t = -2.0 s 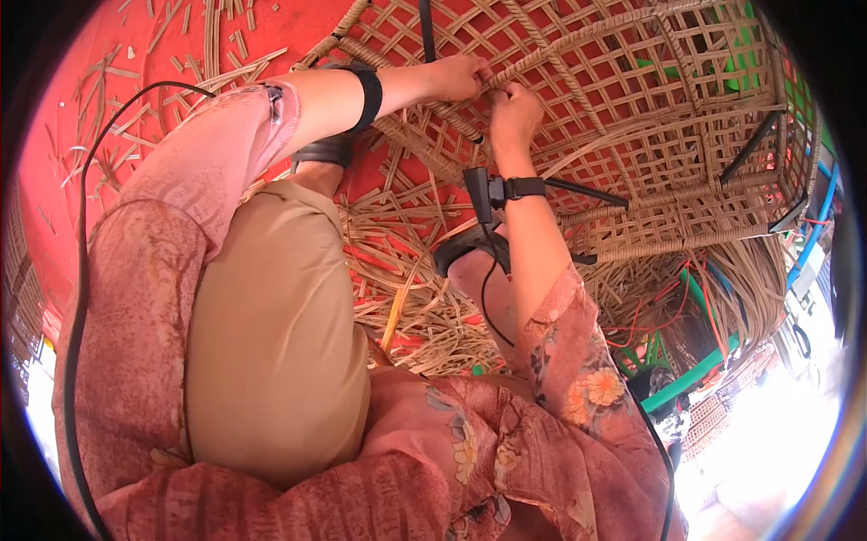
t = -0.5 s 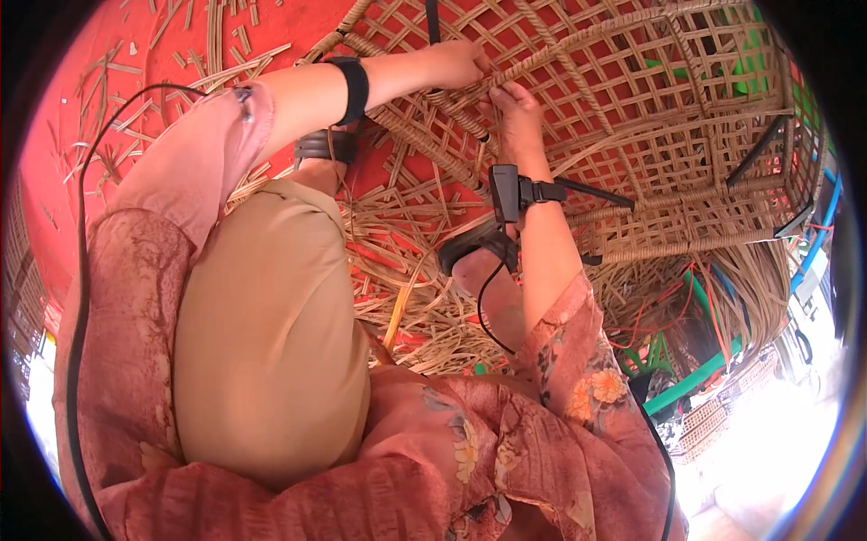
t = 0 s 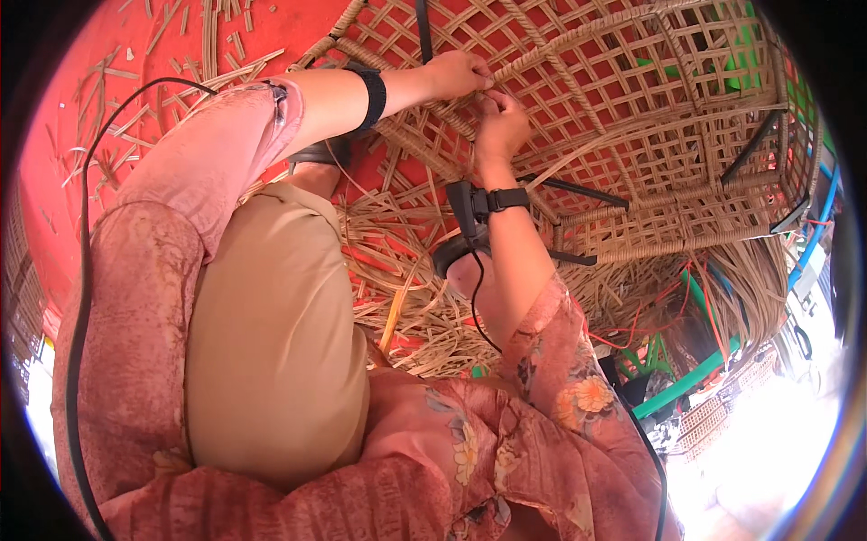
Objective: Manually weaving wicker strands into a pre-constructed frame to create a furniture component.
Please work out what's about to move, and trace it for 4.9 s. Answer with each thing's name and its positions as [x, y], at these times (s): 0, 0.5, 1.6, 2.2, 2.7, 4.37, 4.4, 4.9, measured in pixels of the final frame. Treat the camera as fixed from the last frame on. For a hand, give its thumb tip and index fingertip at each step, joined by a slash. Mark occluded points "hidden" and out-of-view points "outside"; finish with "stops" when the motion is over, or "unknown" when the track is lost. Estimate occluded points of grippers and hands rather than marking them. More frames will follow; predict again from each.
long tan wicker strand: [485, 92] [490, 93] [469, 144] [481, 107] [486, 100] [479, 97] [480, 98] [463, 126]
left hand: [489, 85]/[483, 81] [491, 87]/[489, 78] [464, 163]/[438, 155] [493, 92]/[486, 86] [494, 92]/[487, 87] [457, 90]/[473, 83] [458, 91]/[472, 84] [435, 183]/[427, 171]
right hand: [489, 99]/[493, 98] [478, 94]/[501, 84] [478, 96]/[478, 91] [482, 108]/[476, 108] [489, 107]/[482, 103] [475, 99]/[467, 109] [475, 100]/[468, 109] [469, 97]/[477, 104]

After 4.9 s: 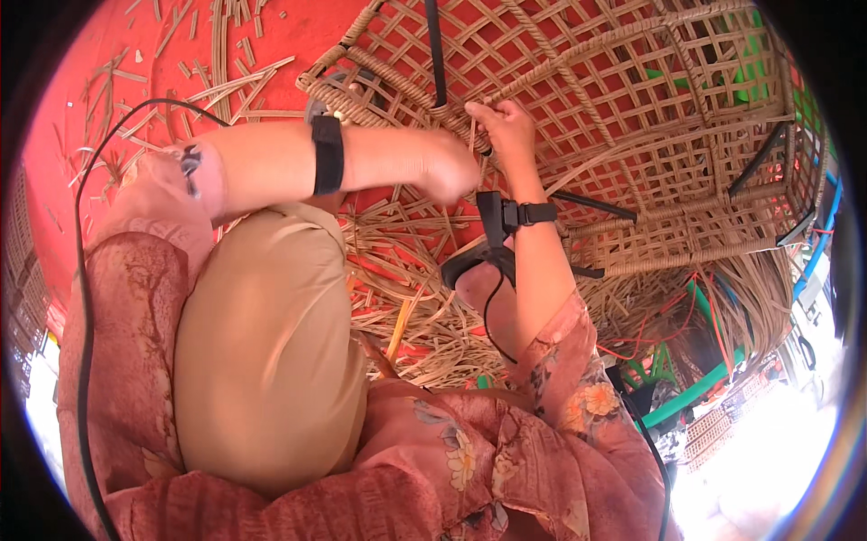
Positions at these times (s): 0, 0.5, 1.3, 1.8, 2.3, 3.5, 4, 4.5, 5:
long tan wicker strand: [473, 138] [482, 114] [482, 110] [482, 112] [481, 107] [480, 107] [465, 162] [480, 114] [475, 117]
left hand: [444, 195]/[437, 184] [473, 105]/[473, 92] [484, 108]/[480, 97] [484, 107]/[480, 94] [483, 106]/[479, 95] [467, 102]/[479, 89] [433, 261]/[416, 250] [483, 106]/[473, 94] [481, 108]/[477, 95]
right hand: [478, 109]/[486, 116] [485, 118]/[488, 112] [483, 114]/[496, 102] [480, 115]/[491, 110] [482, 118]/[487, 110] [486, 110]/[485, 98] [468, 110]/[478, 105] [475, 117]/[479, 105] [480, 123]/[484, 113]

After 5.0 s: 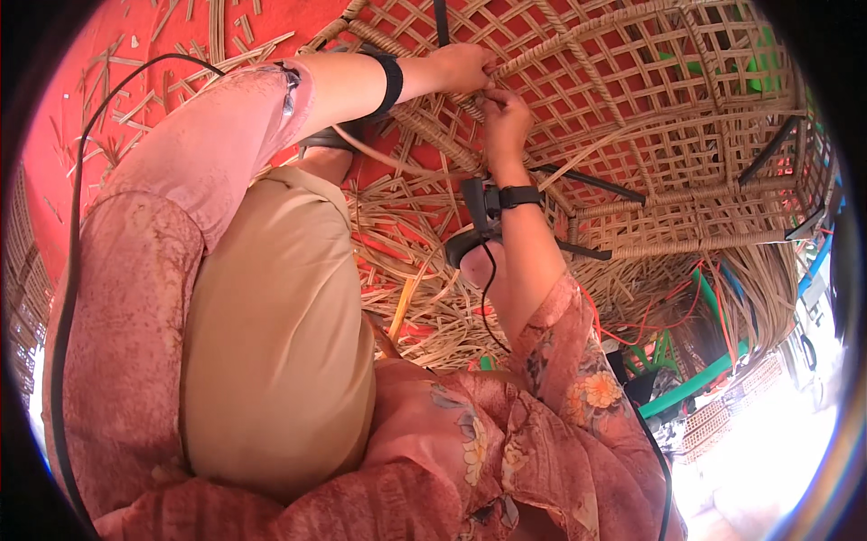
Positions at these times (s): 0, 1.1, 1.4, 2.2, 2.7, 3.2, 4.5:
long tan wicker strand: [482, 93] [484, 85] [478, 89] [471, 107] [480, 95] stops
left hand: [489, 85]/[485, 71] [477, 81]/[483, 69] [465, 83]/[476, 69] [452, 190]/[437, 174] [482, 86]/[478, 70] stops
right hand: [488, 100]/[492, 90] [480, 100]/[505, 68] [485, 94]/[500, 73] [467, 91]/[485, 86] [484, 97]/[487, 89] [484, 99]/[488, 93] [468, 98]/[492, 71]

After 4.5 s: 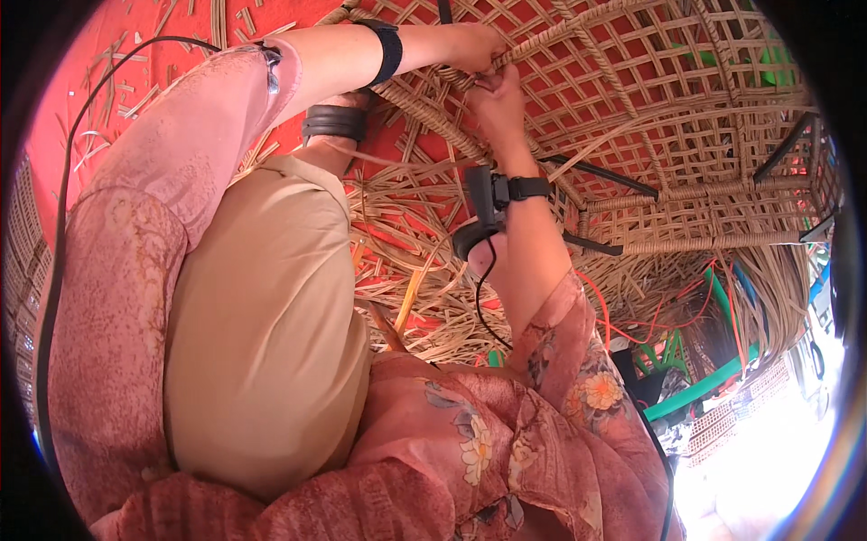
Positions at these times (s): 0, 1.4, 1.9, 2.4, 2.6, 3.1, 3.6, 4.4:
woven wicker basket frame: [630, 105] [624, 103] [628, 102] [623, 98] [622, 97] [622, 95] [652, 30] [790, 225]
long tan wicker strand: [488, 78] [469, 87] [467, 81] [473, 76] [469, 77] [588, 146] [588, 146] hidden
left hand: [489, 72]/[485, 60] [447, 101]/[449, 90] [439, 72]/[445, 65] [422, 85]/[431, 81] [423, 87]/[430, 85] [418, 121]/[424, 105] [414, 120]/[418, 116] unknown
right hand: [472, 86]/[497, 59] [474, 73]/[474, 74] [473, 80]/[485, 94] [486, 67]/[482, 83] [480, 69]/[479, 86] [481, 93]/[481, 100] [495, 182]/[500, 154] [626, 487]/[675, 481]

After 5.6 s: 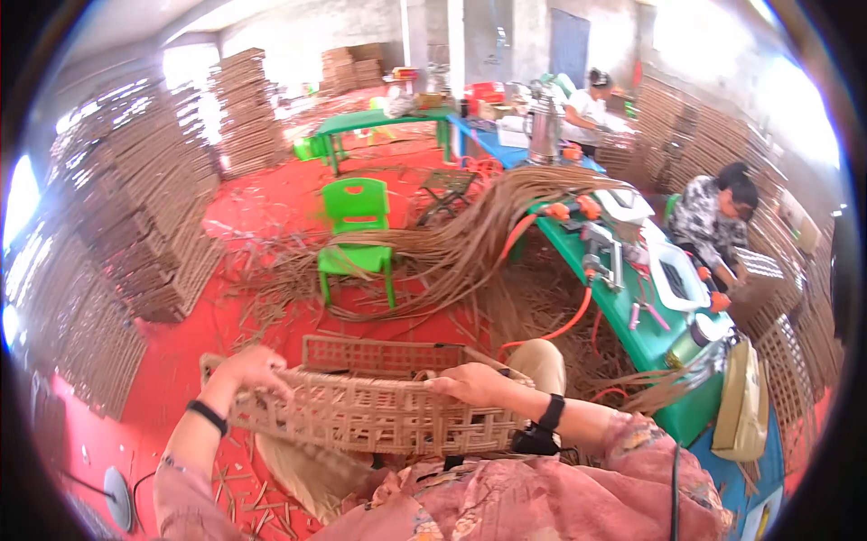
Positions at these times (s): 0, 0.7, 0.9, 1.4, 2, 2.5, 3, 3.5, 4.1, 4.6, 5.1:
woven wicker basket frame: [377, 399] [374, 410] [351, 415] [354, 419] [352, 412] [350, 411] [353, 407] [357, 408] [348, 403] [347, 407] [328, 395]
left hand: [293, 398]/[272, 378] [290, 396]/[284, 379] [289, 407]/[282, 385] [291, 393]/[275, 375] [294, 437]/[304, 430] [294, 432]/[303, 426] [290, 427]/[302, 423] [290, 425]/[297, 420] [290, 426]/[297, 420] [291, 426]/[299, 420] [293, 421]/[295, 407]
right hand: [436, 386]/[444, 390] [339, 333]/[338, 338] [319, 395]/[309, 398] [295, 395]/[301, 398] [302, 388]/[306, 399] [303, 389]/[306, 402] [307, 385]/[308, 400] [306, 369]/[304, 380] [339, 281]/[333, 271] [329, 368]/[337, 377] [341, 353]/[345, 358]

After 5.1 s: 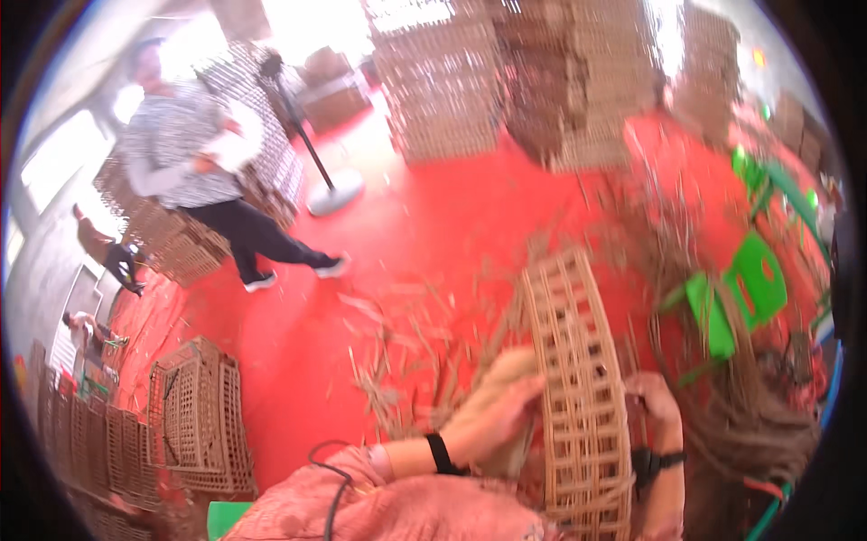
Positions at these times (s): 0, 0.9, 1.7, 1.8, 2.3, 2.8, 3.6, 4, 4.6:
woven wicker basket frame: [580, 392] [581, 415] [580, 407] [578, 407] [575, 406] [586, 419] stops
long tan wicker strand: hidden [625, 355] hidden hidden hidden hidden [545, 371] [571, 380] [567, 375]
left hand: [539, 381]/[554, 370] [531, 373]/[543, 369] [535, 373]/[548, 374] [528, 367]/[546, 374] [532, 366]/[549, 369] [532, 366]/[548, 375] [521, 363]/[556, 370] [529, 366]/[556, 371] [530, 366]/[555, 371]
right hand: [629, 385]/[625, 391] [650, 363]/[648, 376] [592, 379]/[584, 376] [582, 379]/[574, 374] [577, 376]/[565, 367] [623, 332]/[618, 321] [549, 374]/[548, 367] [570, 352]/[570, 358] [573, 370]/[586, 371]

